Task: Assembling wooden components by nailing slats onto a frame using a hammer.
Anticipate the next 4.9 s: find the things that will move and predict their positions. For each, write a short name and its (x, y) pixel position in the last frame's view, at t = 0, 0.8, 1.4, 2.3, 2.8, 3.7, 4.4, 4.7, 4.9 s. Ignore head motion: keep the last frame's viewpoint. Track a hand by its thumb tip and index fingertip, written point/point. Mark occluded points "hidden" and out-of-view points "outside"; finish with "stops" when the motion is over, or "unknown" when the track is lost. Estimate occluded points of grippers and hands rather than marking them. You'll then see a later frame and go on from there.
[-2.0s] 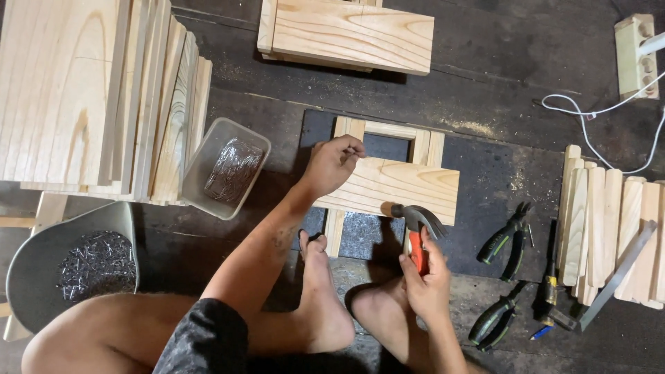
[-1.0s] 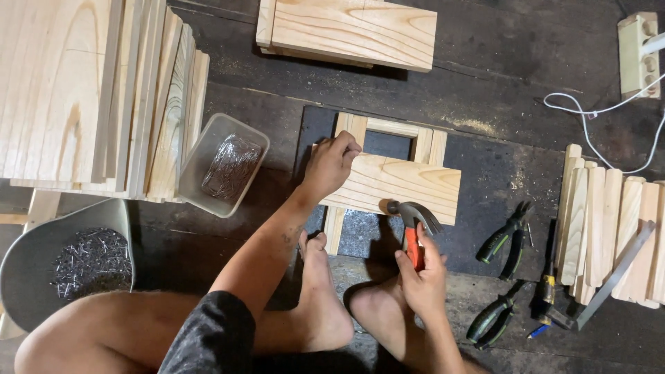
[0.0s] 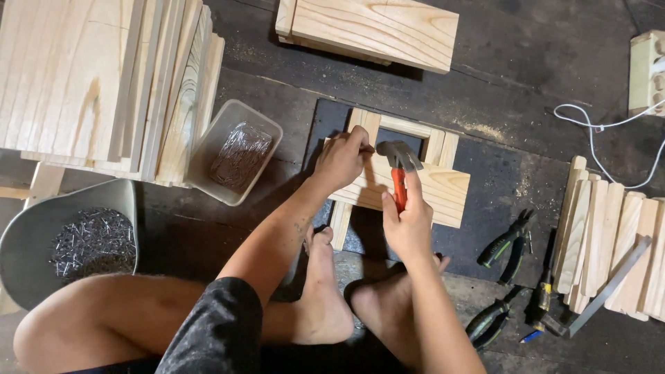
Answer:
claw hammer with orange handle: (398, 172) (402, 163) (390, 161) (414, 157) (409, 159) (391, 163) (410, 215) (417, 218) (422, 219)
left hand: (364, 157)/(365, 145) (352, 140)/(354, 121) (351, 137)/(361, 122) (350, 130)/(358, 116) (350, 128)/(360, 115) (350, 140)/(358, 123) (262, 132)/(261, 130) (250, 151)/(251, 150) (248, 152)/(251, 149)
right hand: (384, 195)/(404, 160) (394, 189)/(403, 160) (388, 189)/(389, 155) (402, 184)/(418, 159) (398, 181)/(411, 163) (385, 185)/(388, 164) (398, 239)/(413, 214) (402, 241)/(421, 215) (408, 241)/(429, 215)

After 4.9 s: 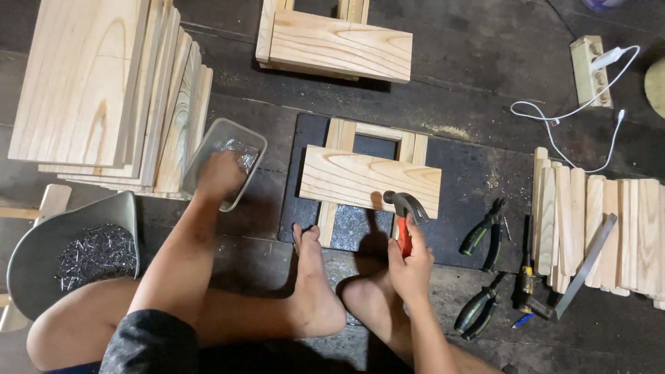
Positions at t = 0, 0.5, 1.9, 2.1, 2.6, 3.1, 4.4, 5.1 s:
claw hammer with orange handle: (402, 219) (404, 218) (402, 225) (402, 224) (402, 224) (401, 224) (364, 182) (364, 179)
left hand: (238, 172)/(241, 170) (231, 171)/(239, 170) (349, 168)/(350, 157) (347, 172)/(350, 159) (345, 170)/(350, 152) (348, 169)/(343, 164) (343, 176)/(341, 163) (344, 175)/(340, 165)
right hand: (391, 241)/(408, 215) (392, 239)/(409, 213) (392, 245)/(409, 222) (391, 246)/(408, 223) (389, 246)/(409, 222) (387, 244)/(406, 221) (360, 205)/(365, 173) (361, 201)/(366, 172)

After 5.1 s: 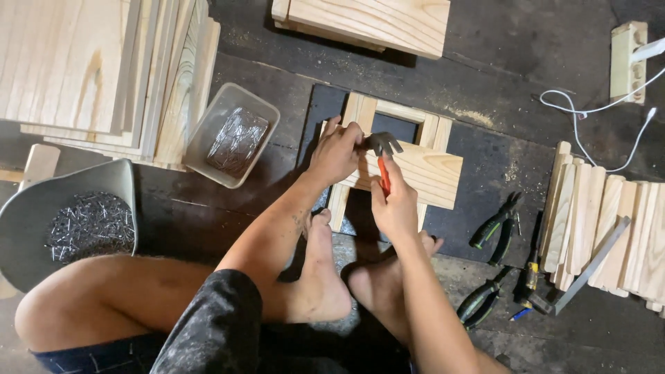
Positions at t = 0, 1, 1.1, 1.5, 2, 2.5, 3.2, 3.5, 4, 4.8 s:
left hand: (357, 153)/(355, 142) (248, 144)/(250, 138) (249, 145)/(250, 136) (249, 128)/(242, 135) (241, 129)/(244, 123) (246, 118)/(251, 106) (293, 123)/(296, 109) (312, 126)/(313, 121) (321, 133)/(320, 109) (333, 142)/(330, 139)
right hand: (376, 183)/(385, 153) (379, 187)/(376, 156) (385, 183)/(387, 151) (384, 185)/(380, 156) (384, 186)/(379, 157) (379, 188)/(377, 162) (379, 189)/(380, 165) (376, 184)/(377, 164) (375, 181)/(375, 161) (368, 193)/(370, 175)

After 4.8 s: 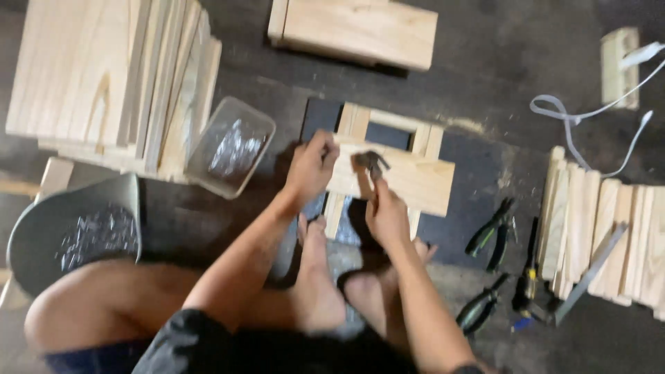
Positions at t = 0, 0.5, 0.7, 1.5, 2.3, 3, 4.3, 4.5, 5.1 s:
claw hammer with orange handle: (374, 175) (394, 192) (391, 195) (377, 182) (376, 179) (376, 178) (370, 180) (386, 184) (371, 195)
left hand: (337, 153)/(333, 150) (356, 163)/(352, 159) (357, 164)/(352, 160) (352, 169)/(352, 160) (349, 170)/(349, 159) (345, 150)/(345, 148) (343, 154)/(340, 158) (343, 154)/(342, 157) (344, 162)/(344, 164)
right hand: (371, 201)/(373, 183) (385, 216)/(396, 189) (382, 218)/(393, 192) (371, 205)/(376, 182) (373, 206)/(375, 179) (368, 201)/(376, 179) (371, 205)/(373, 180) (377, 202)/(386, 187) (371, 224)/(369, 195)

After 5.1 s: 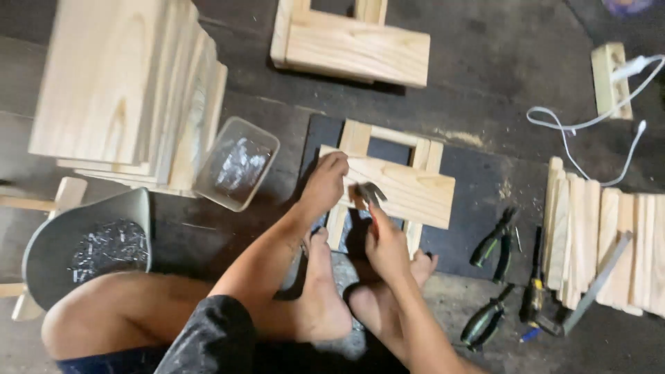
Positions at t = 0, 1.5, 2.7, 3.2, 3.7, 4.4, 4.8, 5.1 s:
claw hammer with orange handle: (372, 205) (482, 232) (470, 234) (464, 231) (456, 226) (433, 198) (431, 199) (436, 202)
left hand: (344, 173)/(344, 175) (411, 176)/(416, 177) (407, 180)/(417, 178) (403, 182)/(415, 174) (403, 184)/(412, 174) (396, 189)/(409, 172) stops
right hand: (372, 233)/(370, 205) (463, 247)/(495, 229) (454, 249)/(483, 232) (451, 249)/(478, 231) (440, 246)/(463, 228) (423, 220)/(436, 194) (419, 220)/(430, 199) (427, 226)/(437, 203)

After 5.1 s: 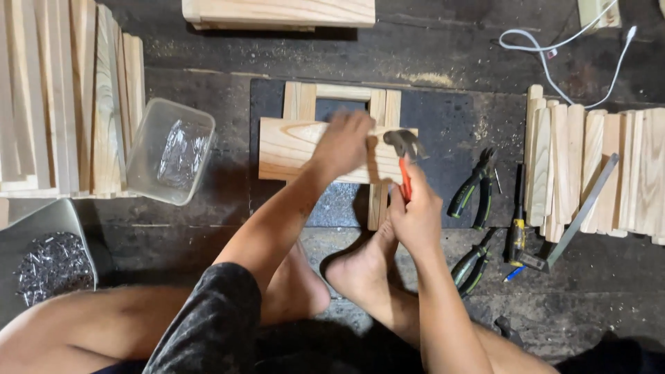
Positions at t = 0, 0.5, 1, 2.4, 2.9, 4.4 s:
left hand: (364, 142)/(370, 125) (359, 127)/(354, 120) (358, 125)/(355, 120) (358, 122)/(357, 122) (358, 118)/(357, 117) (353, 122)/(355, 118)
right hand: (396, 188)/(404, 161) (397, 183)/(395, 152) (399, 180)/(390, 149) (395, 183)/(396, 168) (395, 184)/(404, 164) (389, 191)/(394, 164)

